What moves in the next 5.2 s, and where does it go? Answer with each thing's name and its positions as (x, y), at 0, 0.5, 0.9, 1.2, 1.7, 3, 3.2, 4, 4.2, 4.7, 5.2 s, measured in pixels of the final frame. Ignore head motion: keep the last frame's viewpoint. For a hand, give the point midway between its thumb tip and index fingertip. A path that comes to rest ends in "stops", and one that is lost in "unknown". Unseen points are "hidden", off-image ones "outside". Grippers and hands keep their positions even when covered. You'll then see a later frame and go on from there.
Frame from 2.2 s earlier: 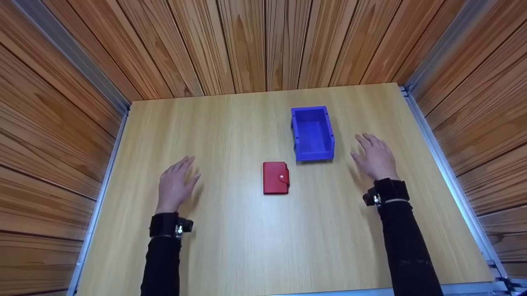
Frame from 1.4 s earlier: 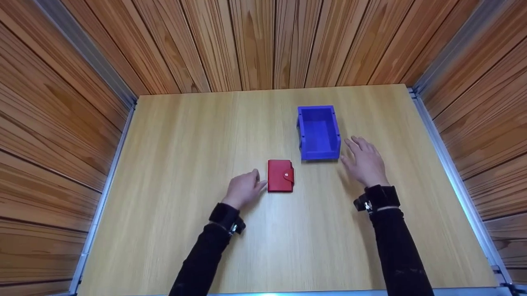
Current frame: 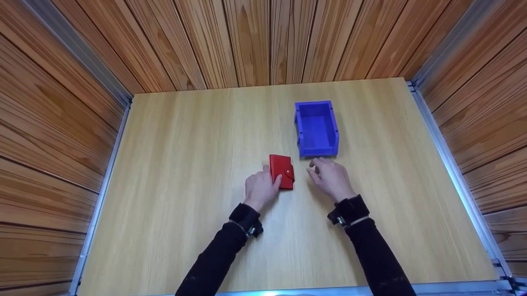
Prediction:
left hand: (278, 175) (283, 174) (287, 173) (291, 172) (293, 172) (291, 174) (291, 174) (285, 174) (284, 174) (278, 176) (277, 175)
right hand: (313, 169) (299, 180) (295, 174) (299, 173) (300, 172) (314, 174) stops

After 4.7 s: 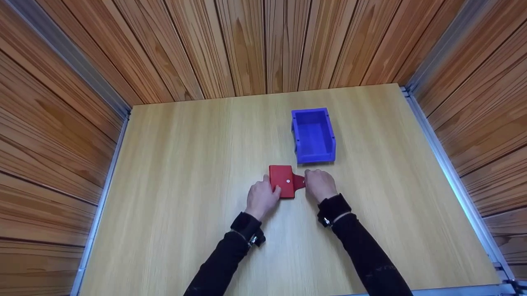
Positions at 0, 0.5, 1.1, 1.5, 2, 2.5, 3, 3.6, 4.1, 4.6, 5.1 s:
red card wallet: (282, 181) (281, 181) (281, 177) (282, 177) (278, 182) (274, 183) (271, 182) stops
left hand: (277, 184) (276, 183) (293, 181) (289, 180) (275, 179) (262, 180) (255, 183) (251, 186) (251, 181) (255, 180) (256, 180)
right hand: (315, 181) (314, 182) (313, 180) (313, 181) (313, 181) (313, 182) (313, 182) (313, 181) (313, 181) (313, 181) (290, 180)

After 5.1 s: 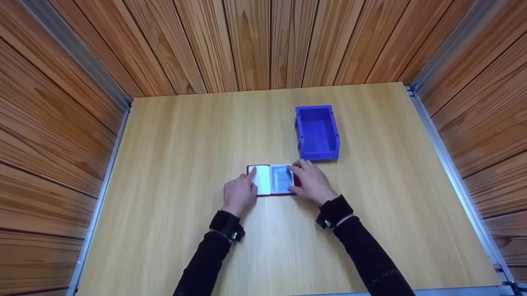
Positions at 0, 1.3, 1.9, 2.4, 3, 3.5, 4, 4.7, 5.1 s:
blue card: (281, 179) (280, 179) (280, 179) (280, 179) (280, 178) (275, 178) (270, 178) (263, 178) (262, 179)
right hand: (293, 177) (287, 178) (286, 178) (287, 180) (286, 172) (281, 168) (275, 172) (271, 178) (270, 180)

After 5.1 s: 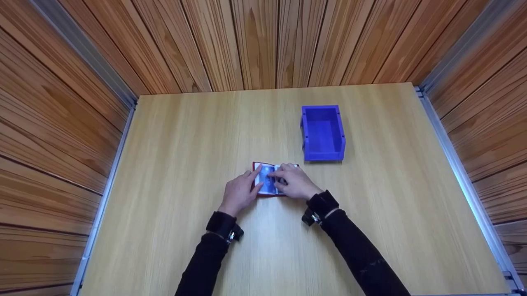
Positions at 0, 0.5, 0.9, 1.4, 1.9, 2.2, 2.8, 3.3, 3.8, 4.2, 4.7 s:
blue card: (267, 179) (265, 180) (265, 180) (265, 180) (265, 181) (265, 181) (266, 181) (266, 180) (269, 180) (270, 180) (279, 179)
right hand: (275, 180) (283, 174) (284, 175) (281, 180) (278, 182) (277, 181) (277, 182) (278, 182) (280, 181) (282, 181) (291, 180)

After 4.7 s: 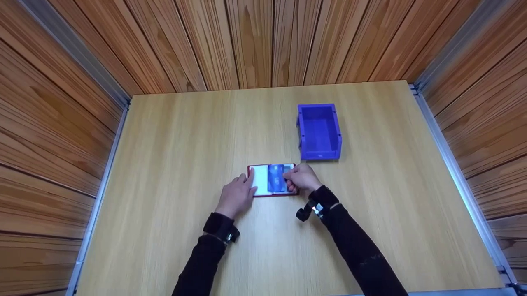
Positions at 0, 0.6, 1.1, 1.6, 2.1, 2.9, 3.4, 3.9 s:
blue card: (276, 178) (282, 172) (303, 140) (319, 125) (320, 129) (316, 136) (315, 140) (313, 139)
right hand: (288, 180) (294, 172) (316, 141) (333, 127) (331, 130) (328, 139) (327, 142) (325, 144)

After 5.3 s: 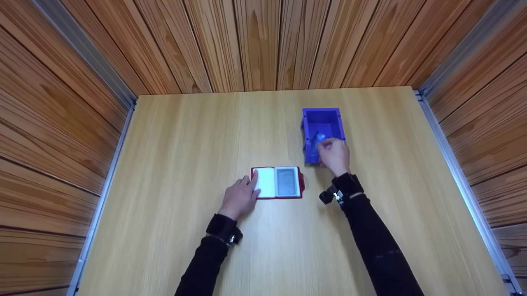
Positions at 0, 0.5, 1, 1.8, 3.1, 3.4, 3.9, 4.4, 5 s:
right hand: (322, 145) (294, 171) (289, 180) (290, 182) (288, 182) (288, 182) (290, 182) (292, 175) (286, 169)

